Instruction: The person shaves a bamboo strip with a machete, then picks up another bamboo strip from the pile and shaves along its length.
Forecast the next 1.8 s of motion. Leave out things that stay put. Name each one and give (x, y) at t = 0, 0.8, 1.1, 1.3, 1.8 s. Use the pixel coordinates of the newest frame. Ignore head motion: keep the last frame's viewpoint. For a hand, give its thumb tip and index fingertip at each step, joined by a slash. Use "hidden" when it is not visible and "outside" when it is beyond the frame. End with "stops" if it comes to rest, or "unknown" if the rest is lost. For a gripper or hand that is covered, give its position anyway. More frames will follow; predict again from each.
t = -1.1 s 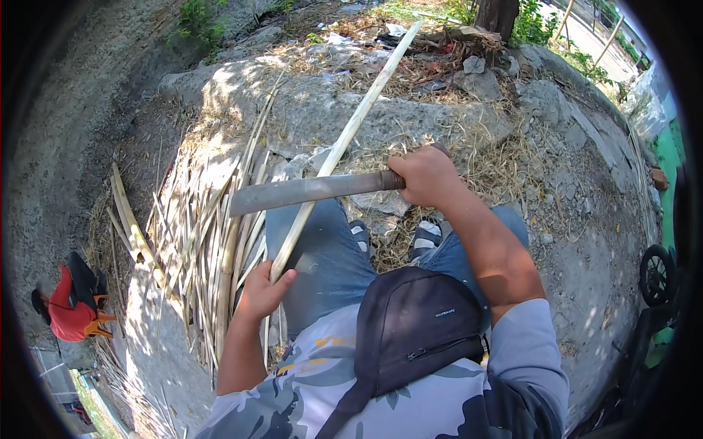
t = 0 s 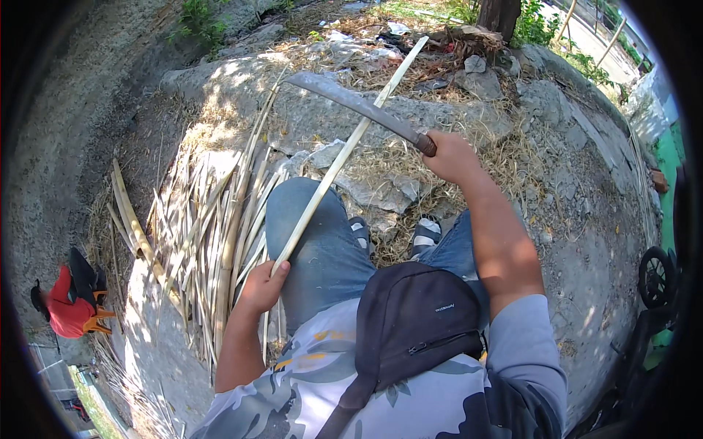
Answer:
machete with wooden handle: (373, 113) (372, 107) (339, 194) (398, 86) (339, 197)
right hand: (423, 153)/(428, 146) (427, 152)/(432, 144) (409, 179)/(406, 171) (433, 146)/(435, 139) (409, 184)/(406, 175)

